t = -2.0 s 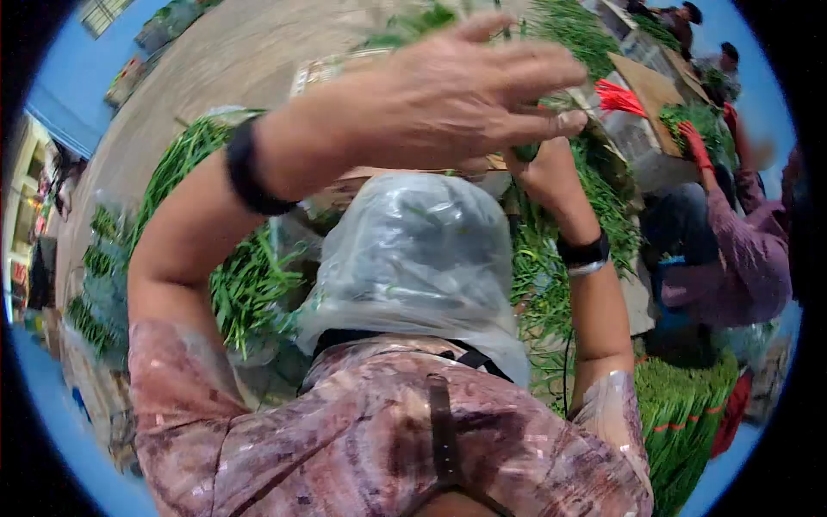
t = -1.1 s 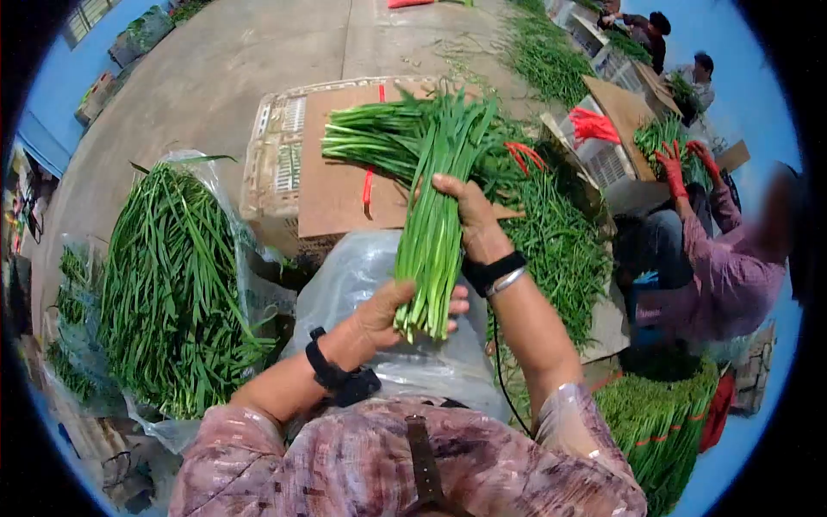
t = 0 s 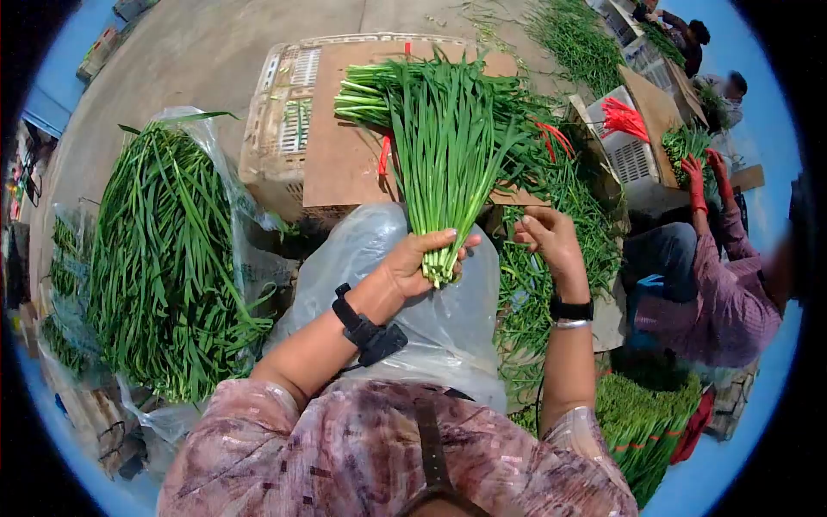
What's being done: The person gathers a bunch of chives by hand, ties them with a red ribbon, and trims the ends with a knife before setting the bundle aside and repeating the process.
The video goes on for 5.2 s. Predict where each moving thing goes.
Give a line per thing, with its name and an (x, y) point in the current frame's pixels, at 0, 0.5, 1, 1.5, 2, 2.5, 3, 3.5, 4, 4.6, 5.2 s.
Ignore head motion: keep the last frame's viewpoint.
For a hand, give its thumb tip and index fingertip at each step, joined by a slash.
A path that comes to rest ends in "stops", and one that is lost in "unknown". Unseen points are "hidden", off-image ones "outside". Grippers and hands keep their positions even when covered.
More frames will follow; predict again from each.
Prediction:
left hand: (450, 232)/(468, 228) (455, 236)/(459, 229) (439, 226)/(458, 223) (442, 229)/(457, 231) (441, 222)/(458, 228) (446, 221)/(464, 227) (461, 246)/(470, 231) (456, 244)/(462, 236) (446, 243)/(471, 230) (454, 228)/(466, 231) (454, 234)/(467, 232)
right hand: (526, 216)/(520, 210) (454, 202)/(465, 185) (460, 196)/(465, 175) (438, 171)/(453, 172) (451, 163)/(459, 173) (494, 172)/(495, 177) (503, 191)/(500, 185) (448, 208)/(439, 191) (473, 171)/(470, 173) (478, 173)/(486, 177) (494, 175)/(498, 180)

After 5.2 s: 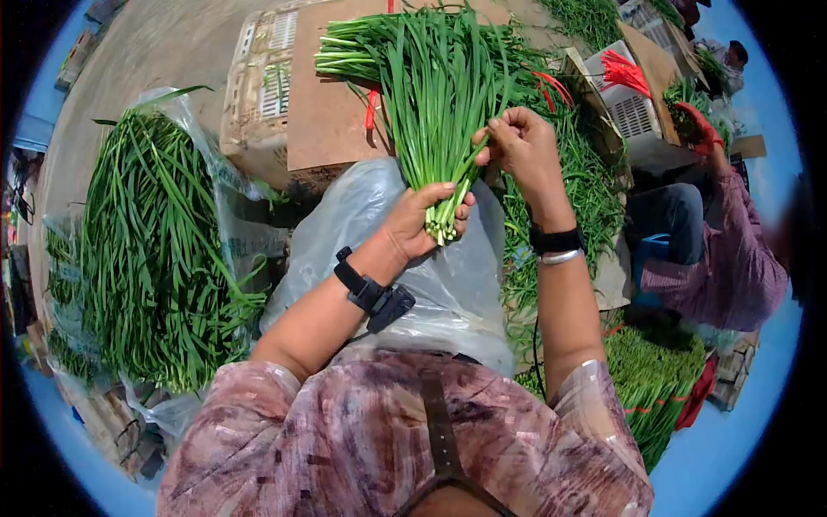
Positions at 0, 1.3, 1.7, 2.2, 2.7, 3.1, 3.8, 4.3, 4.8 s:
left hand: (450, 187)/(464, 185) (456, 201)/(466, 188) (459, 188)/(460, 192) (458, 193)/(459, 193) (461, 203)/(466, 191) (453, 192)/(470, 183) (464, 213)/(471, 201) (454, 194)/(464, 191) (443, 186)/(462, 193)
right hand: (491, 121)/(496, 126) (493, 109)/(499, 108) (541, 113)/(539, 117) (635, 156)/(629, 155) (477, 186)/(488, 180) (578, 185)/(574, 188) (456, 65)/(462, 72) (499, 61)/(501, 77) (554, 91)/(539, 108)

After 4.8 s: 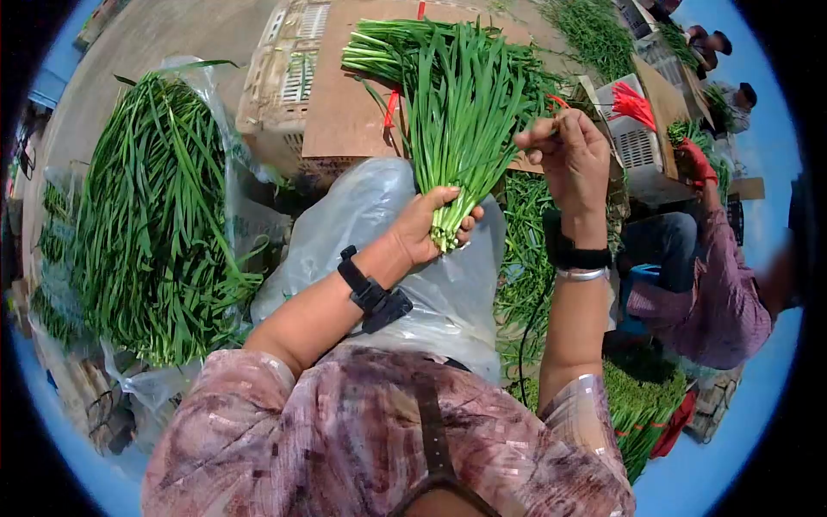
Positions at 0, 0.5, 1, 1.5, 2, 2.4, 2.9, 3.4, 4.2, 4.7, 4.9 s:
left hand: (454, 188)/(471, 198) (459, 192)/(470, 197) (471, 200)/(476, 200) (469, 208)/(476, 201) (461, 192)/(477, 196) (456, 176)/(469, 194) (454, 176)/(469, 191) (465, 200)/(469, 202) (482, 219)/(473, 209) (473, 205)/(470, 202) (462, 195)/(463, 200)
right hand: (571, 110)/(556, 124) (500, 260)/(504, 258) (412, 278)/(426, 270) (615, 176)/(605, 195) (604, 158)/(598, 169) (452, 396)/(464, 379) (503, 245)/(512, 220) (522, 125)/(517, 117) (440, 92)/(451, 101) (482, 115)/(477, 120) (469, 176)/(464, 184)

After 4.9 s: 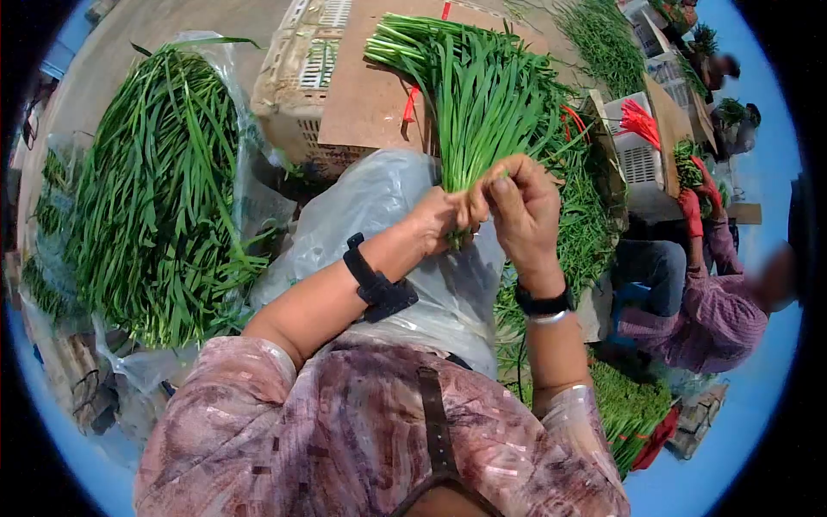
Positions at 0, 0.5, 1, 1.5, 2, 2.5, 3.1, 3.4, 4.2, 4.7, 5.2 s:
bunch of green chives: (481, 132) (489, 138) (572, 96) (537, 156) (527, 143) (480, 95) (471, 106) (470, 102) (463, 113) (463, 107) (465, 99)
left hand: (477, 195)/(477, 200) (482, 205)/(480, 206) (479, 176)/(488, 110) (478, 246)/(485, 134) (477, 210)/(482, 219) (461, 151)/(482, 162) (445, 139)/(478, 147) (447, 124)/(488, 140) (473, 180)/(481, 174) (474, 173)/(481, 170) (481, 167)/(485, 160)
right hand: (495, 177)/(488, 184) (597, 237)/(604, 227) (527, 159)/(502, 141) (503, 179)/(485, 155) (511, 182)/(481, 146) (486, 116)/(464, 109) (478, 141)/(475, 130) (489, 142)/(481, 134) (495, 101)/(497, 93) (636, 121)/(631, 126) (468, 147)/(489, 136)

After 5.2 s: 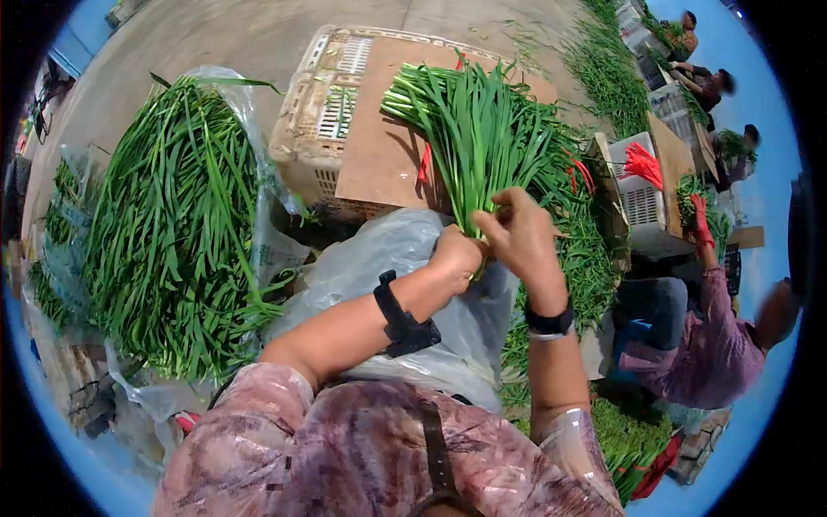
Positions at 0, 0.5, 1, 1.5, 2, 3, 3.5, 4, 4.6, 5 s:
bunch of green chives: (478, 162) (485, 168) (478, 215) (450, 84) (445, 73) (570, 308) (485, 273) (496, 102) stops
left hand: (491, 228)/(495, 221) (487, 226)/(489, 226) (461, 299)/(481, 296) (468, 131)/(467, 74) (459, 115)/(459, 83) (517, 289)/(527, 271) (455, 254)/(468, 240) (478, 35)/(465, 15) (478, 76)/(458, 81) (427, 135)/(454, 75)
right hand: (480, 215)/(500, 203) (533, 220)/(521, 226) (515, 242)/(442, 199) (400, 153)/(407, 119) (402, 123)/(398, 102) (549, 340)/(524, 325) (471, 304)/(508, 230) (489, 96)/(488, 87) (463, 97)/(465, 93) (465, 106)/(467, 102)

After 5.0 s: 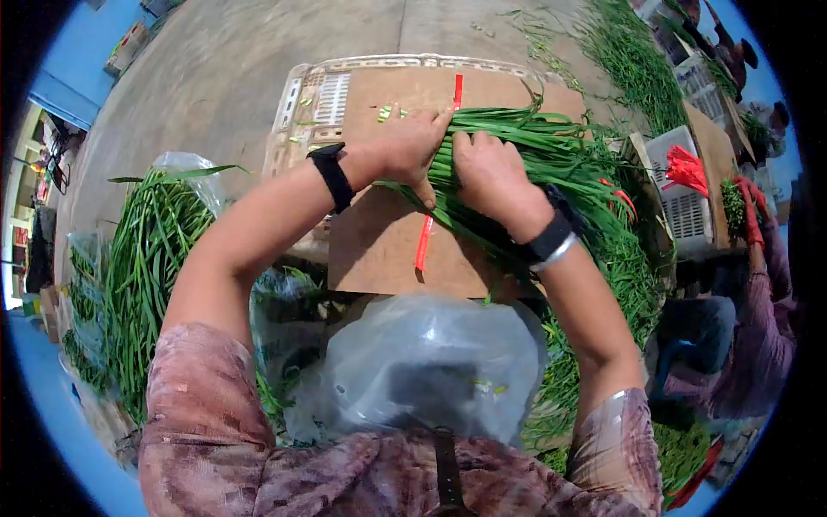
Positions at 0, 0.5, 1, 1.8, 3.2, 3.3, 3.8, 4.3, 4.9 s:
bunch of green chives: (504, 149) (489, 173) (489, 191) (491, 180) (509, 198) (506, 202) (499, 212) (506, 212) (518, 206)
red ribbon: (425, 238) (425, 238) (425, 238) (425, 238) (447, 215) (449, 215) (449, 212) (446, 203) (436, 173)
left hand: (424, 200)/(450, 112) (428, 195)/(436, 124) (421, 203)/(452, 107) (430, 185)/(437, 150) (437, 237)/(435, 179) (435, 242)/(436, 178) (429, 198)/(452, 196) (447, 183)/(447, 183) (435, 174)/(434, 177)
right hand: (466, 158)/(468, 152) (443, 133)/(446, 122) (446, 185)/(451, 125) (460, 104)/(477, 91) (459, 215)/(453, 203) (458, 213)/(453, 202) (451, 204)/(454, 198) (448, 189)/(456, 189) (444, 200)/(439, 195)

